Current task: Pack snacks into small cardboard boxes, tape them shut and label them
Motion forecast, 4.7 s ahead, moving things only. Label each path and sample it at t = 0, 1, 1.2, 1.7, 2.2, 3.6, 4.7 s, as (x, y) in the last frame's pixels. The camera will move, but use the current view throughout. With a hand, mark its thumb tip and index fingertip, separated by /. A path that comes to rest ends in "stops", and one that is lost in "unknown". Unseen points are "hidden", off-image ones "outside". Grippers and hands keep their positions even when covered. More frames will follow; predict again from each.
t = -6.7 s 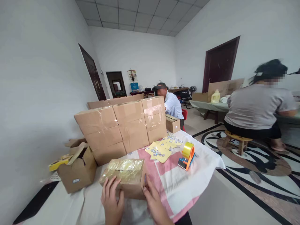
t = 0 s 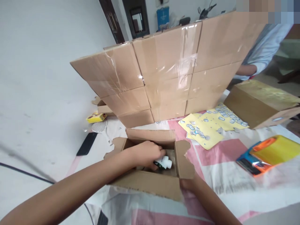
small cardboard box with torn flaps: hidden (147, 163) (147, 164) (152, 157) (146, 155) (150, 163) (148, 164)
white and dark snack packet: (163, 163) (152, 159) (152, 159) hidden hidden hidden hidden
orange and blue tape dispenser with yellow roll: (267, 156) (267, 156) (267, 156) (267, 156) (267, 156) (227, 203) (235, 201)
left hand: (155, 169)/(160, 158) (115, 158)/(112, 147) (120, 196)/(116, 159) (135, 162)/(132, 150) (157, 165)/(156, 150) (163, 171)/(158, 152) outside

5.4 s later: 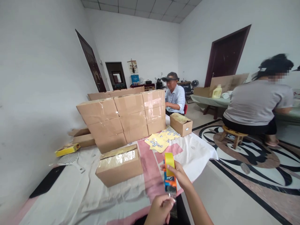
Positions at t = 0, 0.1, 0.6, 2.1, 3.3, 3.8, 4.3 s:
orange and blue tape dispenser with yellow roll: (170, 173) (170, 172) (173, 175) hidden (174, 146) stops
strip of clear tape: (171, 197) (170, 195) (177, 202) (124, 157) (116, 154) (121, 156) (120, 156)
left hand: (174, 196)/(175, 203) (174, 196)/(175, 204) (177, 202)/(179, 214) (129, 169)/(123, 157) (109, 169)/(105, 161) (121, 169)/(120, 159) (122, 171)/(119, 160)
right hand: (167, 163)/(164, 164) (170, 162)/(166, 162) (178, 162)/(173, 169) unknown

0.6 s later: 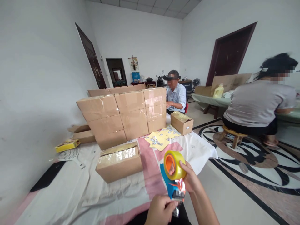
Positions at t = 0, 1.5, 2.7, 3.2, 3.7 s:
orange and blue tape dispenser with yellow roll: (173, 174) hidden (175, 144) stops
strip of clear tape: (177, 200) (124, 155) (116, 151) (122, 153) (120, 153)
left hand: (177, 200)/(178, 212) (129, 167)/(123, 155) (110, 166)/(106, 158) (121, 166)/(121, 156) (122, 168)/(120, 157)

